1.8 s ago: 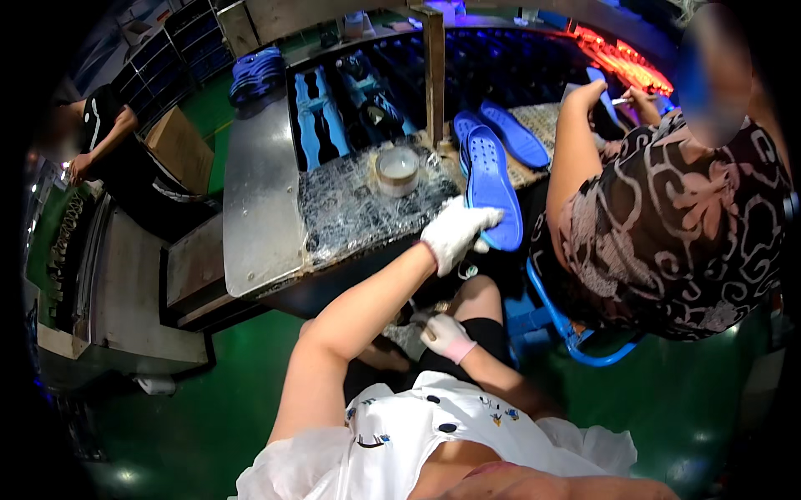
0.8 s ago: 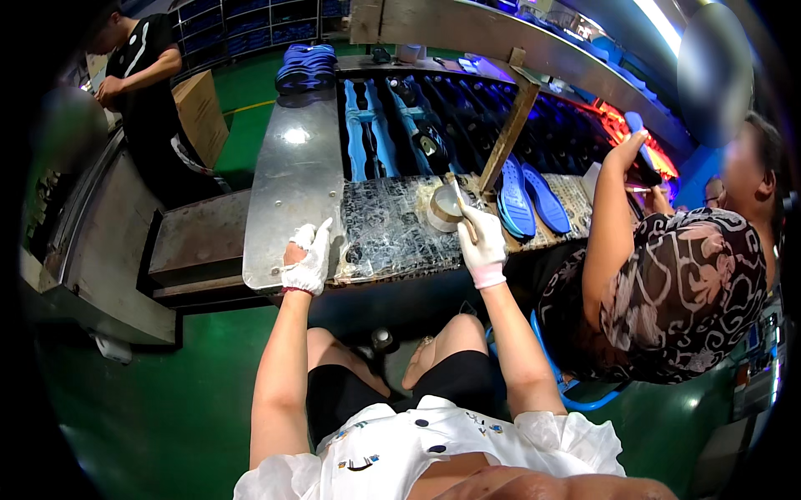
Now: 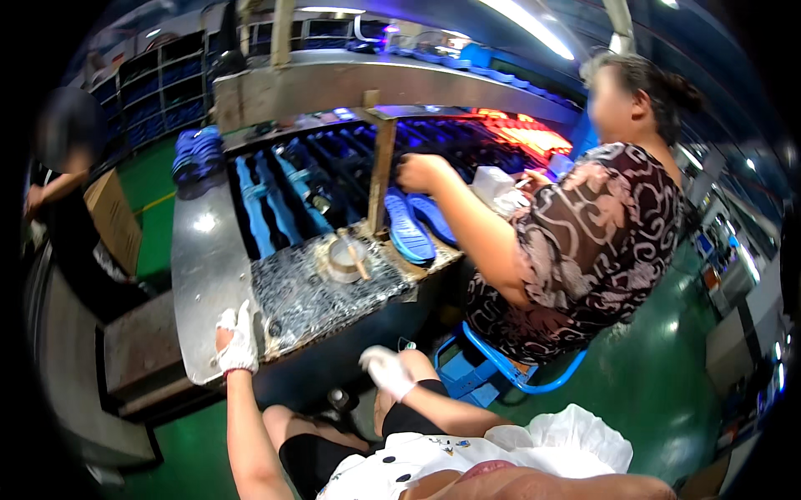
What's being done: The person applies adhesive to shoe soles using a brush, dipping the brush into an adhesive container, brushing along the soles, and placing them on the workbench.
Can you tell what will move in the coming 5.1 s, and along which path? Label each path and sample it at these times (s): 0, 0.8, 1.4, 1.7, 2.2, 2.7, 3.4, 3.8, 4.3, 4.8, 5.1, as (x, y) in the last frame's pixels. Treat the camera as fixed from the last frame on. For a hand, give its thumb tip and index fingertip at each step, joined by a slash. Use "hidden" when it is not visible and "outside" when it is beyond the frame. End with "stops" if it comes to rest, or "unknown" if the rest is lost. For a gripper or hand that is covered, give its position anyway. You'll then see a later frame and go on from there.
left hand: (245, 307)/(241, 320) (218, 303)/(204, 303) (220, 302)/(210, 306) (217, 305)/(208, 310) (217, 305)/(207, 308) (219, 306)/(207, 309) (219, 304)/(214, 310) stops
right hand: (372, 362)/(365, 362) (363, 416)/(368, 416) (358, 414)/(366, 413) (360, 417)/(367, 417) (359, 414)/(365, 414) (360, 415)/(366, 414) (367, 409)/(373, 412) (365, 410)/(372, 411) (366, 411)/(370, 414) (372, 412)/(368, 415) (374, 409)/(368, 412)

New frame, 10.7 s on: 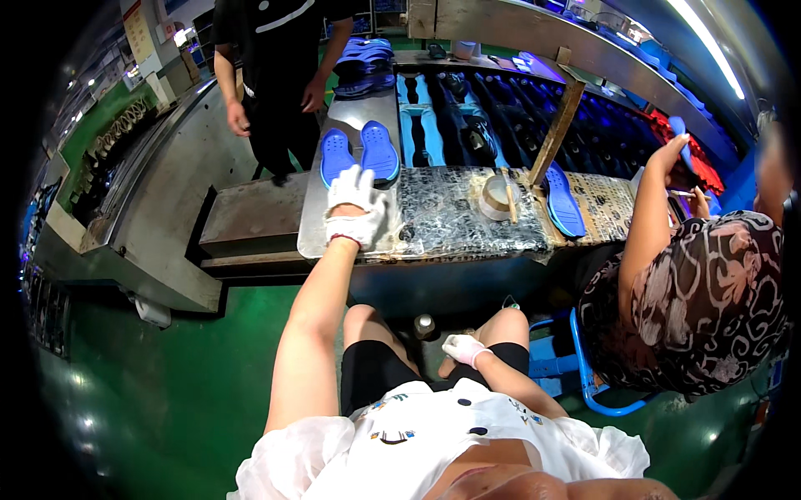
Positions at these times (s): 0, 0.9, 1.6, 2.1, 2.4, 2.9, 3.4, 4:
wooden-handled adhesive brush: (509, 196) (511, 195) (536, 180) (524, 170) (548, 170) (558, 200) (553, 266) (504, 297)
blue shoe sole: (379, 152) (384, 202) (386, 202) (386, 202) (387, 200) (382, 234) (368, 202) (383, 225)
blue shoe sole: (337, 157) (341, 194) (342, 194) (344, 192) (349, 208) stops
left hand: (382, 197)/(369, 171) (358, 257)/(360, 246) (366, 261)/(365, 245) (368, 260)/(364, 244) (361, 249)/(368, 237) (361, 259)/(357, 253) (416, 239)/(393, 223) (427, 265)/(391, 245)
right hand: (442, 347)/(447, 349) (512, 223)/(508, 199) (529, 173)/(531, 176) (518, 170)/(523, 176) (541, 167)/(546, 166) (546, 204)/(553, 199) (563, 277)/(560, 267) (502, 302)/(504, 295)

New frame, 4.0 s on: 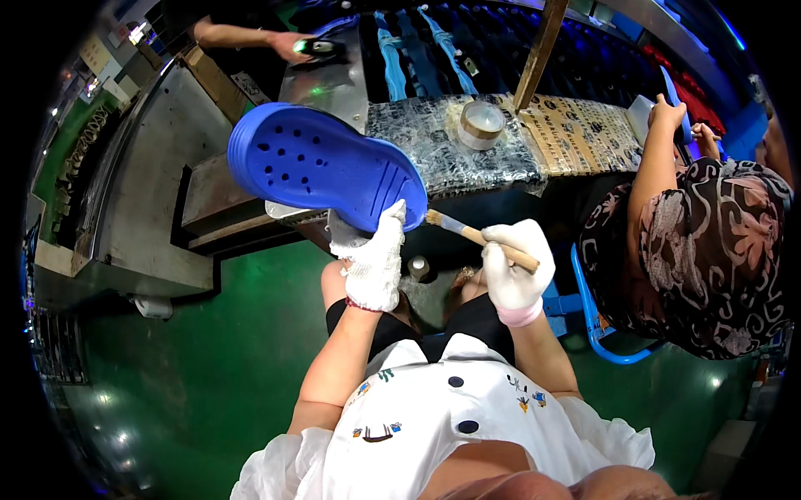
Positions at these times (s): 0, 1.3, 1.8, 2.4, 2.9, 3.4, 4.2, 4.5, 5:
wooden-handled adhesive brush: (482, 240) (505, 239) (508, 255) (492, 266) (473, 265) (488, 236) (479, 258) (477, 261) (484, 257)
blue shoe sole: (328, 166) (373, 160) (476, 163) (586, 120) (586, 120) (586, 120) hidden hidden hidden
blue shoe sole: hidden hidden hidden (295, 133) (289, 135) (291, 159) (318, 174) stops
left hand: (399, 204)/(358, 187) (419, 208)/(391, 190) (470, 225)/(456, 205) (526, 219)/(521, 201) (284, 159)/(267, 163) (344, 194)/(316, 178) (390, 219)/(347, 204) (391, 215)/(346, 204) (394, 216)/(340, 202)
right hand: (489, 242)/(490, 234) (511, 241)/(513, 235) (512, 251)/(505, 251) (484, 257)/(484, 258) (479, 254)/(481, 260) (502, 240)/(499, 230) (485, 265)/(487, 259) (489, 269)/(482, 260) (494, 262)/(492, 255)

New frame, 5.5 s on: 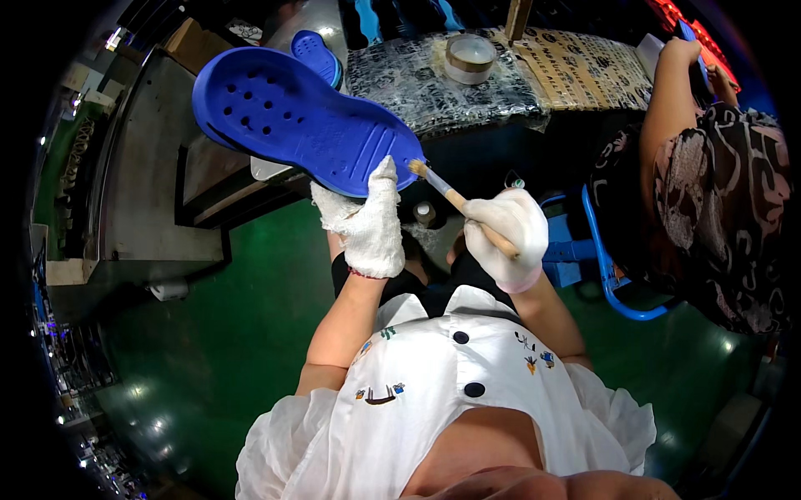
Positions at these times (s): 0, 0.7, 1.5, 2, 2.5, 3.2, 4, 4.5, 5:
wooden-handled adhesive brush: (463, 207) (482, 208) (494, 44) (503, 48) (487, 178) (465, 181) (506, 202) (481, 210) (475, 209)
blue shoe sole: (266, 101) (266, 101) (266, 101) (266, 101) (266, 101) (266, 101) (266, 101) (266, 101) (267, 126)
blue shoe sole: (308, 122) (557, 74) (552, 48) (552, 48) (552, 48) (552, 48) hidden hidden hidden
blue shoe sole: (317, 57) (317, 57) (333, 105) (333, 138) (308, 110) (318, 111) (459, 111) (558, 70) (558, 70)
left hand: (387, 160)/(340, 144) (548, 87)/(542, 99) (361, 158)/(354, 154) (340, 160)/(339, 154) (379, 143)/(337, 136) (387, 152)/(348, 143) (475, 161)/(465, 140) (519, 108)/(504, 81) (260, 134)/(256, 156)
right hand: (479, 217)/(471, 211) (485, 208)/(486, 203) (492, 47)/(493, 39) (511, 47)/(516, 42) (499, 182)/(500, 170) (468, 181)/(471, 175) (501, 198)/(496, 200) (491, 201)/(486, 204) (486, 195)/(484, 197)

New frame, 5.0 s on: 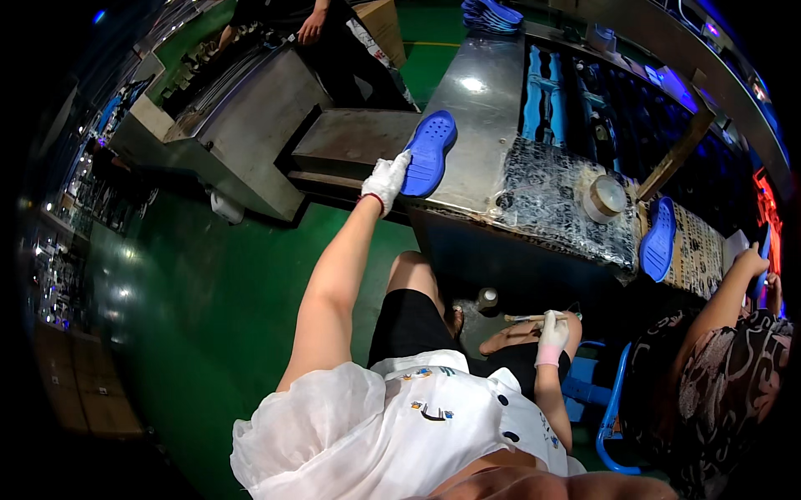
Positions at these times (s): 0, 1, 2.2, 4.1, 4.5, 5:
wooden-handled adhesive brush: (534, 317) (554, 295) (555, 313) (561, 314) (635, 198) (637, 190)
blue shoe sole: (427, 154) (446, 196) (449, 202) (655, 235) (655, 235) hidden
left hand: (409, 153)/(389, 166) (491, 242)/(457, 212) (494, 245)/(464, 221) (499, 171)/(498, 172) (464, 161)/(455, 165) (468, 164)/(458, 168)
right hand: (550, 310)/(546, 312) (557, 303)/(563, 296) (556, 319)/(565, 312) (572, 320)/(573, 314) (639, 208)/(642, 200) (642, 192)/(645, 190)

